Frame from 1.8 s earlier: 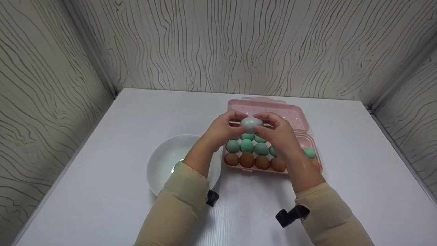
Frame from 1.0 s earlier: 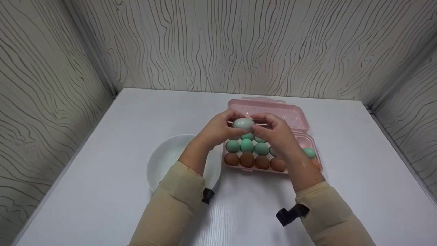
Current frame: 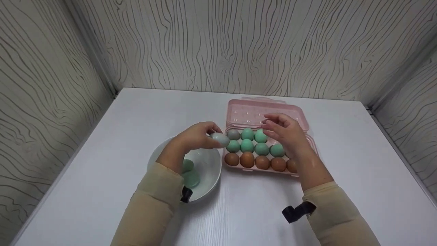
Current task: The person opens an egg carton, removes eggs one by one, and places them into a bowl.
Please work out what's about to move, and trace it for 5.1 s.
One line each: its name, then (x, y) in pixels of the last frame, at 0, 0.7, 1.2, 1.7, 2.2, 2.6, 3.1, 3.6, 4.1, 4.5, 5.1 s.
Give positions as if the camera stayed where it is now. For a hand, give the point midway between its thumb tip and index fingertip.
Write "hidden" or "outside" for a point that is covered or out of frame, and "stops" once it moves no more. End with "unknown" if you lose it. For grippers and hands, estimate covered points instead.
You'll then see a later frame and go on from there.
pale grey egg: (219, 140) (212, 148) (205, 158) (203, 163) (201, 165) (198, 168) (192, 168) stops
left hand: (228, 146) (218, 154) (210, 165) (205, 170) (205, 172) (205, 171) (206, 163) (209, 158) (212, 154) (220, 148) (245, 138)
right hand: (269, 125) (273, 125) (275, 126) (280, 127) (284, 129) (287, 129) (295, 130) (313, 135) (323, 151) (321, 157) (321, 160)

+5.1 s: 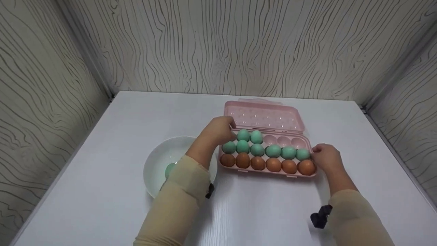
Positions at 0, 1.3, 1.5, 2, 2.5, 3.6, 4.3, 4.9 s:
mint green egg: (257, 137) hidden hidden hidden hidden (262, 134) (255, 124) (230, 124)
left hand: (241, 139) (270, 141) (270, 142) (268, 145) (266, 144) (268, 138) (262, 131) (237, 128)

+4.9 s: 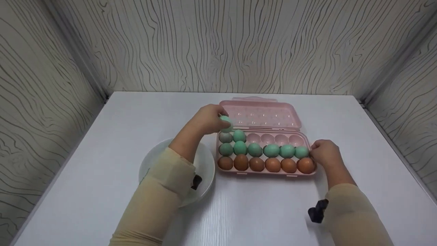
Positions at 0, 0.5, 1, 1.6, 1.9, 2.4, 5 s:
mint green egg: (226, 124) (203, 138) (182, 153) (182, 163) stops
left hand: (233, 128) (211, 142) (191, 155) (191, 166) (191, 165) (192, 161) (249, 138)

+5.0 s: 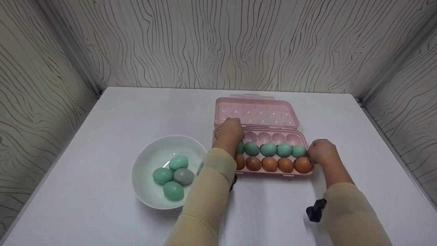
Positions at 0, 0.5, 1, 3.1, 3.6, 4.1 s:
mint green egg: hidden hidden hidden (193, 136) (192, 156) (189, 162)
left hand: (246, 137) (244, 138) (246, 137) (202, 141) (200, 161) (196, 166)

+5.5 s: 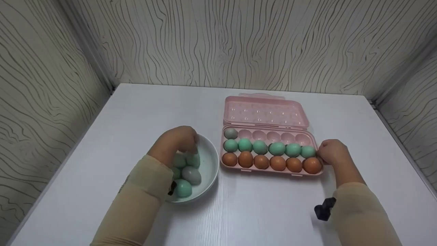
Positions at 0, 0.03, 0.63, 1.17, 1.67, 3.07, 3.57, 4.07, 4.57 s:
pale grey egg: (231, 133) (231, 133) (231, 133) (231, 133) (231, 133) hidden hidden hidden (244, 127)
left hand: (203, 154) (203, 153) (223, 132) (239, 126) (243, 126) (240, 135) (240, 136) (243, 139) (249, 130)

